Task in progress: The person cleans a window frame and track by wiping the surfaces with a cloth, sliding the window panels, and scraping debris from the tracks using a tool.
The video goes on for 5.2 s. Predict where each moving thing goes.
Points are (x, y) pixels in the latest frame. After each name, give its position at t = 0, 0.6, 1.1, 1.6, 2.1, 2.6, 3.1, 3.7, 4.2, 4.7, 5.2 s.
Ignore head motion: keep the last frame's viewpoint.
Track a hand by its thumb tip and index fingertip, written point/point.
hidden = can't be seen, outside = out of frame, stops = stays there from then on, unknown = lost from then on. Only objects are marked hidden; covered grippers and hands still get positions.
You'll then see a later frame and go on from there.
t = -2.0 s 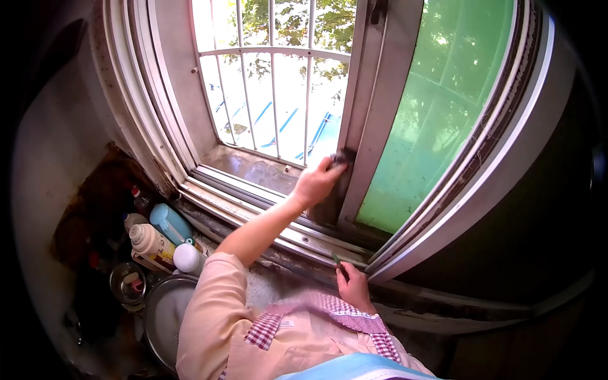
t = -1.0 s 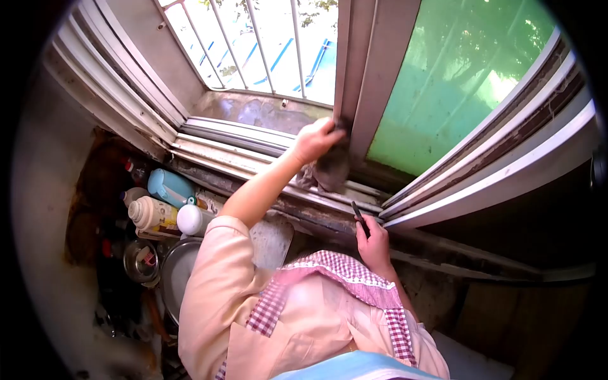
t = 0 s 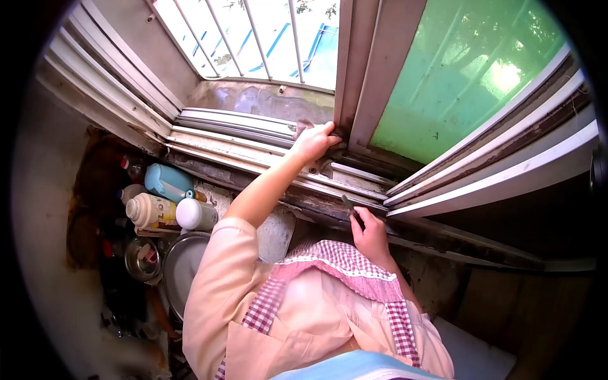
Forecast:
gray-brown cleaning cloth: (321, 147) (320, 153) (324, 151) (325, 136) (347, 146) (354, 126) (351, 152) (354, 149) (388, 157) (337, 142) (372, 156)
small metal scraper knife: (353, 211) (356, 211) (359, 209) (363, 208) (368, 212) (370, 217) (374, 224) (373, 233) (380, 239) (379, 233) (380, 230)
left hand: (331, 141)/(335, 139) (320, 151)/(324, 135) (326, 146)/(328, 134) (322, 130)/(318, 123) (355, 160)/(361, 150) (356, 143)/(367, 137) (377, 172)/(386, 166) (368, 173)/(383, 167) (394, 180)/(409, 177) (362, 166)/(374, 158) (394, 178)/(406, 171)
right hand: (354, 218)/(355, 210) (357, 218)/(358, 209) (357, 215)/(359, 207) (360, 213)/(362, 204) (367, 218)/(369, 210) (369, 221)/(370, 214) (369, 228)/(372, 221) (371, 236)/(373, 230) (376, 241)/(379, 234) (375, 239)/(376, 232) (377, 235)/(379, 228)

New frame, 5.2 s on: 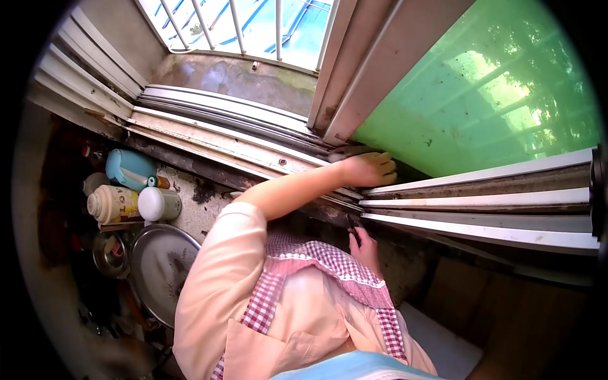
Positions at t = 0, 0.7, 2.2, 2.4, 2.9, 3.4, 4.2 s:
gray-brown cleaning cloth: (351, 152) (456, 126) hidden (398, 154) (320, 128) (311, 147) (322, 146)
small metal scraper knife: (353, 230) (360, 228) hidden (361, 234) (347, 231) (339, 217) (328, 223)
left hand: (374, 178)/(388, 173) (440, 89)/(466, 91) unknown

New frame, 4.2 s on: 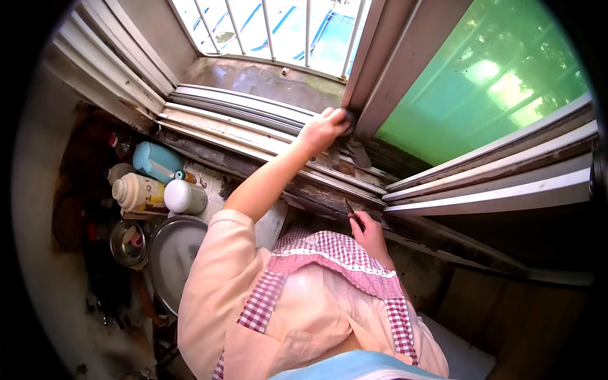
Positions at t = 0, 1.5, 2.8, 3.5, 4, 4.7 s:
gray-brown cleaning cloth: (350, 142) (297, 124) (237, 107) stops
small metal scraper knife: (353, 215) (348, 195) (352, 133) (349, 127) (342, 128) (345, 121)
left hand: (341, 127)/(346, 124) (338, 143)/(336, 137) (265, 110)/(261, 106) stops
right hand: (351, 221)/(352, 215) (347, 205)/(344, 196) (342, 129)/(344, 129) (337, 123)/(340, 127) (334, 121)/(337, 129) (334, 120)/(336, 122)

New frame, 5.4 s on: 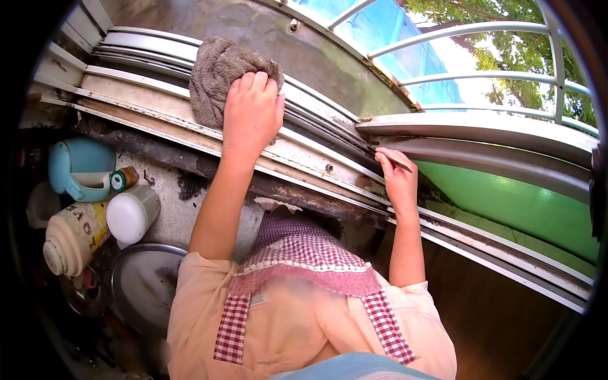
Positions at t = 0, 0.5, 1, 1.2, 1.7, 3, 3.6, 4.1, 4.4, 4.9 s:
gray-brown cleaning cloth: (228, 79) (229, 79) (230, 77) (231, 76) (231, 77) (289, 92) (300, 93) (329, 110) stops
small metal scraper knife: (391, 160) (387, 154) (389, 150) (385, 150) (380, 145) (425, 221) (416, 227) (408, 225) (406, 225) (402, 224)
left hand: (282, 96)/(274, 86) (281, 96)/(275, 84) (282, 96)/(275, 84) (282, 96)/(275, 84) (282, 96)/(275, 83) (373, 128)/(370, 123) (338, 130)/(331, 124) (383, 145)/(382, 136) (365, 156)/(375, 148) (372, 159)/(372, 147)
right hand: (379, 153)/(379, 150) (375, 148)/(375, 147) (379, 146)/(378, 143) (376, 147)/(374, 144) (370, 140)/(367, 137) (416, 206)/(415, 198) (403, 214)/(406, 208) (394, 217)/(396, 212) (394, 218)/(397, 213) (389, 218)/(392, 213)

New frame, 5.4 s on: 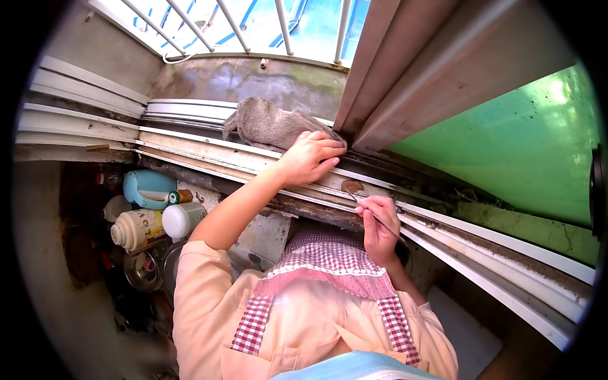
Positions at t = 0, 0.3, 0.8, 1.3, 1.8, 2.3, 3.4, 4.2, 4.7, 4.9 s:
gray-brown cleaning cloth: (277, 126) (276, 126) (260, 119) (247, 122) (269, 125) (268, 125) (256, 121) (282, 127) (256, 124) (278, 127)
small metal scraper knife: (374, 216) (354, 209) (357, 167) (318, 136) (352, 167) (339, 159) (336, 151) (364, 194) (374, 205) (362, 211)
left hand: (336, 162)/(341, 151) (339, 160)/(341, 150) (294, 136)/(296, 130) (256, 117)/(259, 116) (274, 138)/(277, 132) (267, 140)/(270, 132) (280, 145)/(280, 132) (316, 140)/(316, 128) (289, 131)/(288, 123) (291, 132)/(291, 124)
right hand: (362, 210)/(360, 201) (340, 208)/(339, 199) (346, 163)/(352, 156) (311, 137)/(309, 133) (334, 161)/(335, 153) (330, 157)/(330, 151) (322, 146)/(320, 140) (360, 195)/(361, 186) (368, 205)/(369, 197) (353, 206)/(353, 198)

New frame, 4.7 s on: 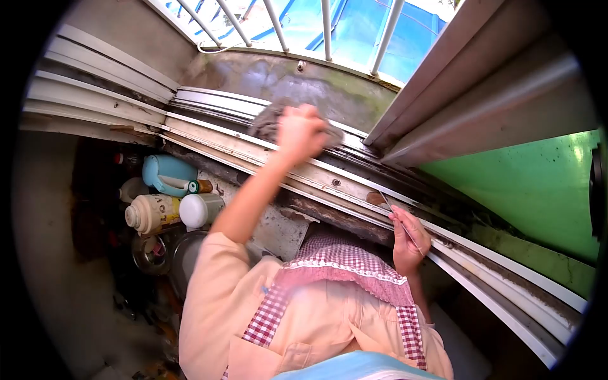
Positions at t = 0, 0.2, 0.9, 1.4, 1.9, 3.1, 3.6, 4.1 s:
gray-brown cleaning cloth: (290, 125) (312, 131) (294, 130) (317, 135) (269, 115) (266, 115) hidden hidden
small metal scraper knife: (398, 219) (387, 225) (397, 225) (383, 222) (393, 184) (413, 194) (401, 191) (412, 185)
left hand: (322, 136)/(322, 129) (324, 138)/(324, 130) (298, 138)/(303, 127) (342, 158)/(340, 146) (273, 117)/(269, 109) (275, 116)/(268, 109) unknown
right hand: (393, 219)/(395, 211) (379, 219)/(381, 211) (390, 224)/(392, 216) (377, 222)/(379, 214) (385, 181)/(387, 179) (423, 204)/(421, 198) (411, 197)/(406, 190) (421, 191)/(418, 184)

